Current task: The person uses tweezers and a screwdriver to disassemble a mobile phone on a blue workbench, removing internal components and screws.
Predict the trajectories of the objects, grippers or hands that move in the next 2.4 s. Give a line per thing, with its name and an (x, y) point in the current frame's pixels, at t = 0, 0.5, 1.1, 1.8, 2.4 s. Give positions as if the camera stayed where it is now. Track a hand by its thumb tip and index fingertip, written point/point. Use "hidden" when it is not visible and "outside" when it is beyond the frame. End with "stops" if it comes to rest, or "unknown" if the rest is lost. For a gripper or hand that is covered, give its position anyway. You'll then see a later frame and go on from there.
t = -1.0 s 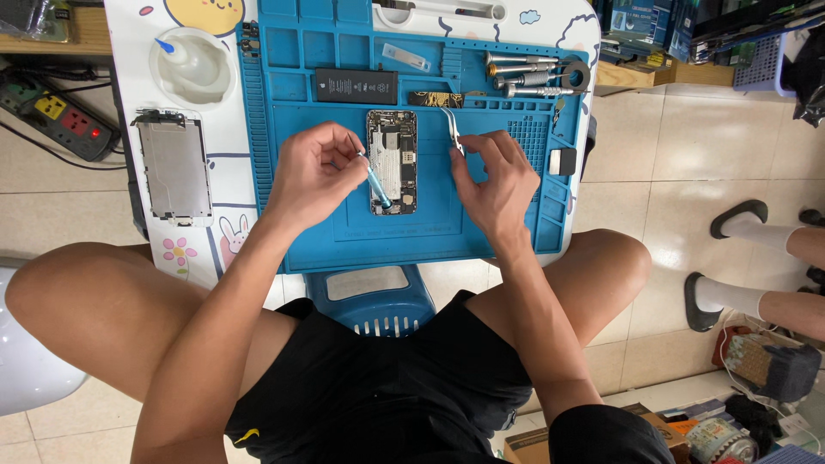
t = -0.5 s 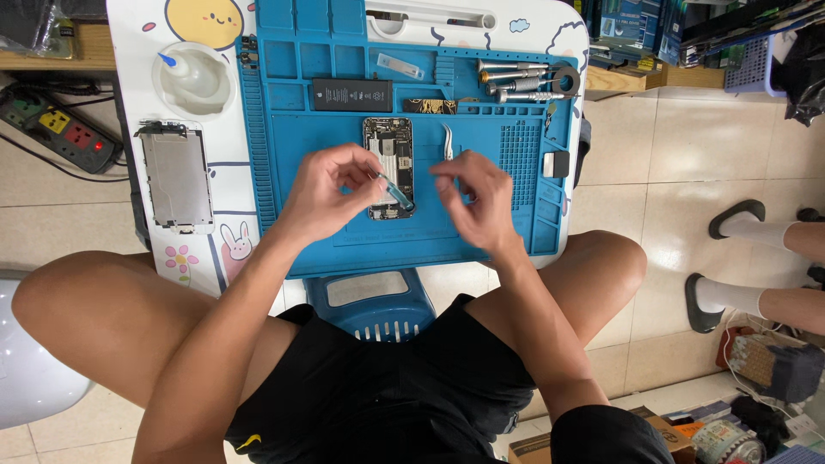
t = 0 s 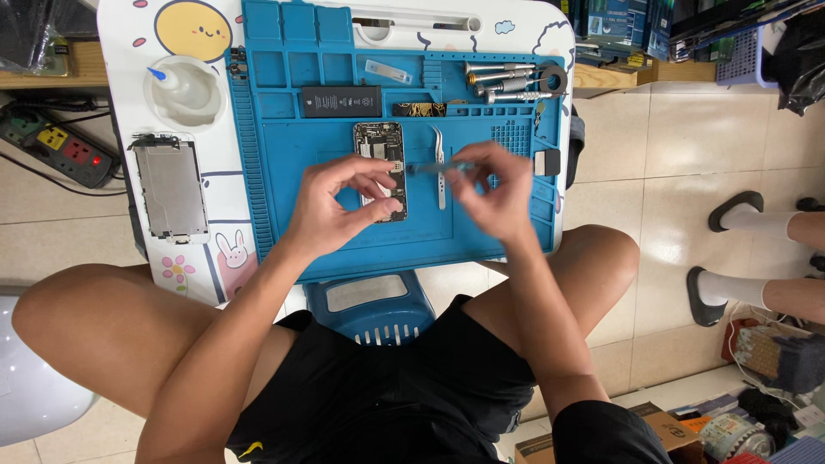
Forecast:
light blue precision screwdriver: (445, 166) (532, 84) (520, 90) stops
left hand: (400, 207)/(396, 173) (388, 187)/(384, 165) stops
right hand: (441, 171)/(448, 164) (550, 85)/(549, 73) (536, 89)/(532, 82) (533, 101)/(534, 99) (537, 105)/(541, 95)

